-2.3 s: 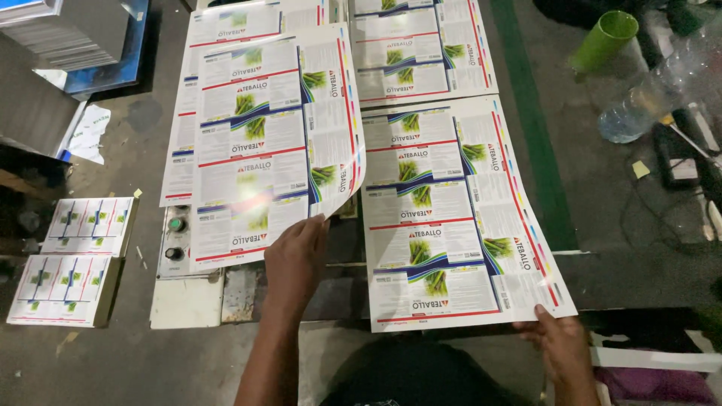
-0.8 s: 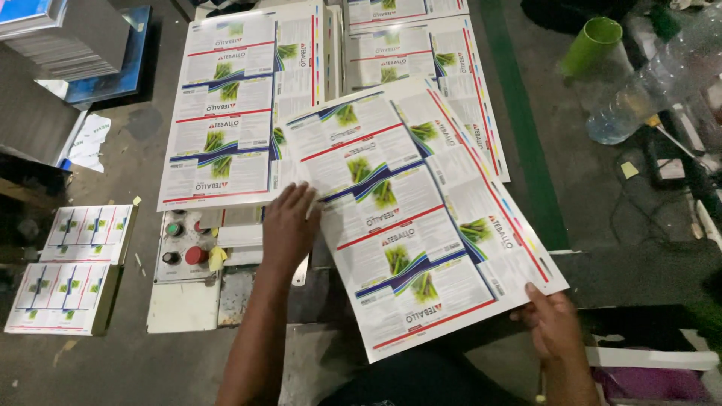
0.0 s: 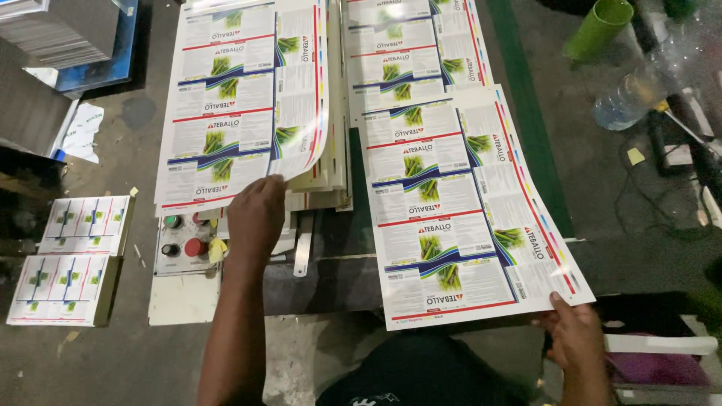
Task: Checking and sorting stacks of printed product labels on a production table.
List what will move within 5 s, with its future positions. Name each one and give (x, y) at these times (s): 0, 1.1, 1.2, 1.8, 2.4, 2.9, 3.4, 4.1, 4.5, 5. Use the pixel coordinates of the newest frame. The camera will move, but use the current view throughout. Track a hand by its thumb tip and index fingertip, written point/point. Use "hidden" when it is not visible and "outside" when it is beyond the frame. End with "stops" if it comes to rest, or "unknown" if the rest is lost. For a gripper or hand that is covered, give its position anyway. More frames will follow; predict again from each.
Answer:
printed Teballo label sheet: (465, 209) (413, 35) (413, 35) (413, 35) (413, 35) (413, 35) (413, 35) (413, 35) (413, 35) hidden
printed Teballo label sheet: (246, 107) (287, 154) (301, 170) (383, 215) (466, 207) (475, 208) (446, 193) (404, 41) stops
printed Teballo label sheet: hidden hidden (240, 93) (240, 93) (240, 93) (250, 123) (264, 145) (316, 204) (381, 215) (453, 206)
left hand: (284, 188)/(283, 180) (341, 238)/(338, 228) (373, 250)/(368, 241) (375, 238)/(366, 215) (313, 203)/(297, 177) (304, 194)/(300, 186) (318, 226)/(314, 220) (430, 281)/(420, 270) (360, 232)/(350, 211) (315, 207)/(285, 173)
right hand: (553, 294)/(549, 288) (508, 268)/(511, 255) (491, 272)/(487, 259) (497, 266)/(488, 259) (565, 290)/(558, 280) (562, 294)/(559, 285) (516, 277)/(512, 270) (456, 283)/(443, 261) (502, 268)/(492, 260) (569, 287)/(562, 283)

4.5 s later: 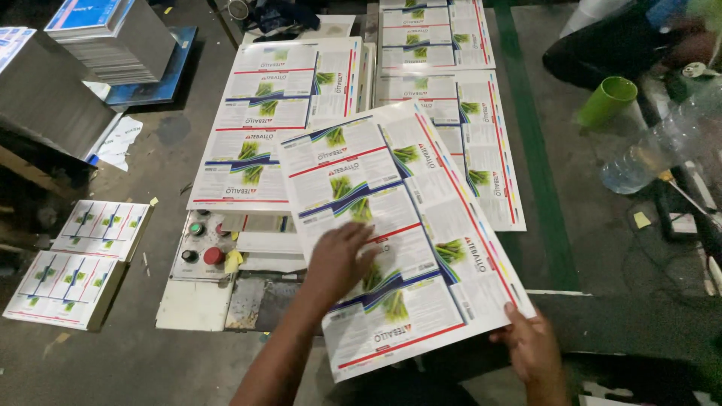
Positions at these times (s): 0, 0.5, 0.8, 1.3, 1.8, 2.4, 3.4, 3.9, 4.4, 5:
printed Teballo label sheet: (400, 237) (469, 236) (481, 240) (472, 240) (463, 206) (462, 93) stops
printed Teballo label sheet: (281, 122) (281, 122) (291, 120) (309, 153) (309, 162) (383, 225) (486, 247) (483, 247) (465, 220) (459, 97)
printed Teballo label sheet: hidden hidden hidden hidden hidden (291, 121) (294, 124) (314, 160) (313, 164) (359, 205)
left hand: (376, 253)/(369, 232) (335, 225)/(312, 190) (321, 208)/(318, 199) (339, 229)/(335, 221) (338, 238)/(333, 231) (464, 333)/(455, 309) (330, 214)/(327, 203) (346, 232)/(344, 223) (355, 238)/(351, 232) (439, 299)/(434, 288)
right hand: (509, 307)/(500, 298) (575, 334)/(568, 329) (579, 341)/(574, 335) (557, 344)/(551, 338) (535, 297)/(532, 295) (467, 308)/(455, 303) (569, 342)/(565, 335) (562, 346)/(558, 339) (522, 315)/(518, 312) (462, 318)/(452, 302)

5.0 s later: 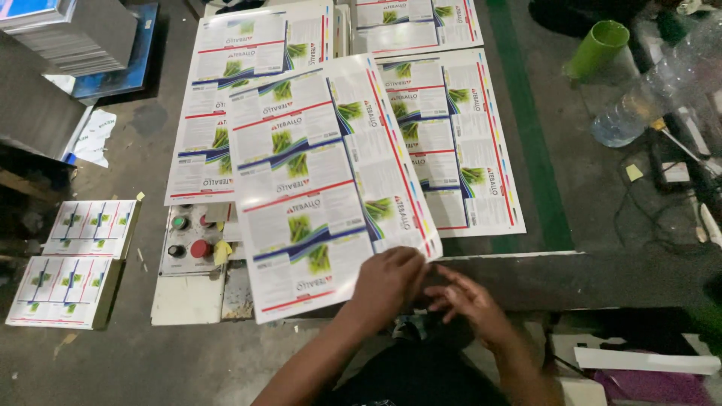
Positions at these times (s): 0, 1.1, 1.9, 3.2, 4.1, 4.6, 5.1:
printed Teballo label sheet: (329, 186) (471, 211) (450, 207) (416, 44) stops
printed Teballo label sheet: (250, 104) (250, 104) (273, 148) (401, 214) (468, 216) (445, 202) (437, 68)
printed Teballo label sheet: hidden hidden hidden (252, 104) (255, 114) (254, 117) (262, 134)
left hand: (426, 273)/(421, 262) (312, 208)/(298, 183) (321, 224)/(318, 215) (358, 223)/(350, 204) (307, 201)/(301, 188) (293, 199)/(286, 191) (296, 205)/(296, 196)
right hand: (454, 288)/(444, 272) (563, 302)/(557, 297) (534, 302)/(531, 296) (504, 279)/(501, 268) (554, 301)/(554, 293) (514, 294)/(518, 284) (506, 280)/(508, 270)

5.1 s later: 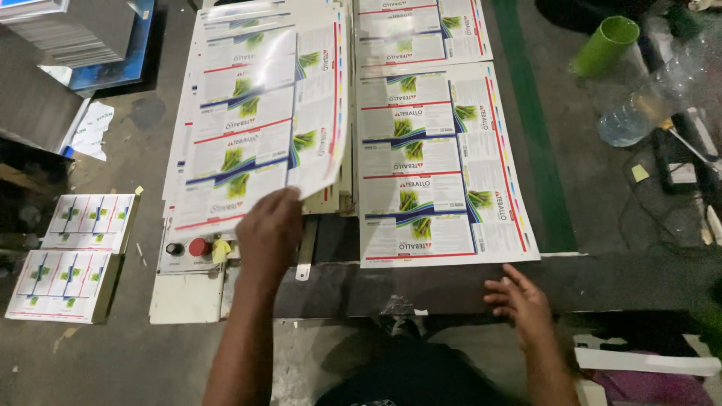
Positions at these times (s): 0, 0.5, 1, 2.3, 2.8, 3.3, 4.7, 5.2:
printed Teballo label sheet: (262, 130) (361, 197) (447, 211) (466, 205) (436, 26) stops
printed Teballo label sheet: hidden (252, 109) (252, 109) (292, 151) (296, 161) (359, 198) (467, 219) (454, 183)
printed Teballo label sheet: hidden hidden hidden hidden hidden (253, 95) (258, 96) (269, 124)
left hand: (296, 202)/(296, 193) (442, 290)/(436, 272) (315, 204)/(301, 182) (324, 221)/(321, 214) (339, 239)/(335, 227) (427, 283)/(420, 255) (297, 183)/(295, 176) (303, 199)/(300, 194)
right hand: (507, 278)/(509, 267) (449, 272)/(439, 264) (530, 286)/(525, 277) (510, 298)/(509, 290) (500, 273)/(499, 262) (452, 269)/(445, 259) (547, 303)/(545, 293) (512, 265)/(506, 259)

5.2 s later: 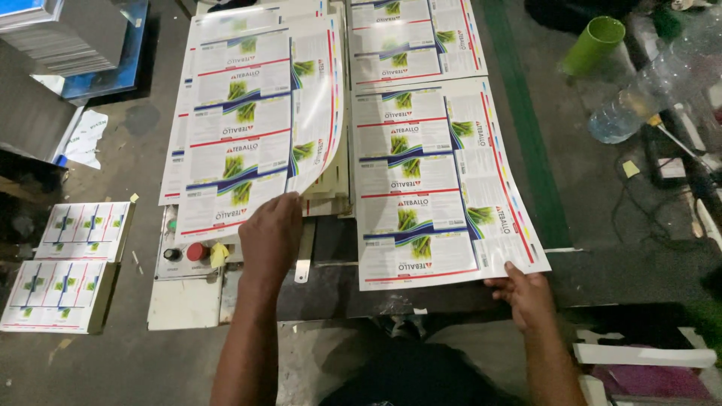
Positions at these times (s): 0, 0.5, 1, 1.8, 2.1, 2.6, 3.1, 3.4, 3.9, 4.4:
printed Teballo label sheet: (446, 184) (420, 54) (420, 54) (420, 54) (420, 54) (420, 54) (420, 54) (420, 54) (420, 54) hidden
printed Teballo label sheet: (262, 130) (329, 180) (389, 197) (468, 212) (465, 212) (452, 202) (446, 148) stops
printed Teballo label sheet: hidden (245, 100) (245, 100) (251, 111) (266, 126) (278, 144) (286, 154) (346, 197) (414, 202) (469, 205)
left hand: (298, 203)/(295, 198) (404, 271)/(405, 259) (360, 230)/(354, 213) (294, 190)/(289, 185) (306, 200)/(302, 196) (316, 214)/(311, 211) (335, 233)/(332, 221) (433, 284)/(421, 276) (337, 213)/(333, 198) (307, 210)/(290, 185)
right hand: (508, 264)/(503, 258) (453, 282)/(446, 267) (490, 273)/(479, 266) (555, 300)/(549, 294) (549, 302)/(543, 295) (516, 293)/(510, 289) (503, 274)/(503, 262) (444, 291)/(434, 270) (521, 279)/(512, 272) (557, 298)/(551, 291)

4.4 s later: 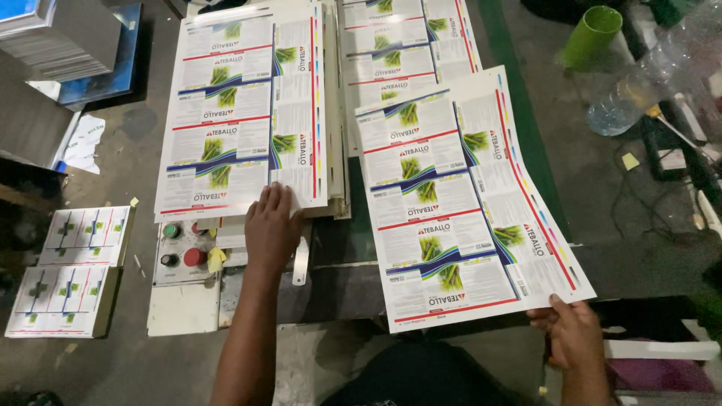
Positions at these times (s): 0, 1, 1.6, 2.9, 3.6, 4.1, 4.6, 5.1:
printed Teballo label sheet: (465, 205) (447, 202) (406, 51) (406, 51) (406, 51) (406, 51) (406, 51) hidden
printed Teballo label sheet: (243, 112) (274, 156) (304, 185) (464, 213) (447, 206) (435, 167) (427, 121) (427, 121)
printed Teballo label sheet: hidden hidden (242, 111) (242, 111) (258, 138) (267, 155) (338, 201) (404, 215)
left hand: (302, 212)/(285, 187) (316, 226)/(312, 220) (380, 255)/(377, 247) (309, 215)/(290, 186) (303, 213)/(299, 207) (318, 231)/(316, 223) (436, 290)/(427, 279) (342, 221)/(335, 203)
right hand: (555, 295)/(549, 288) (512, 284)/(506, 281) (475, 279)/(468, 264) (563, 298)/(555, 291) (532, 296)/(526, 291) (508, 249)/(503, 241) (442, 285)/(431, 274) (518, 279)/(509, 273)

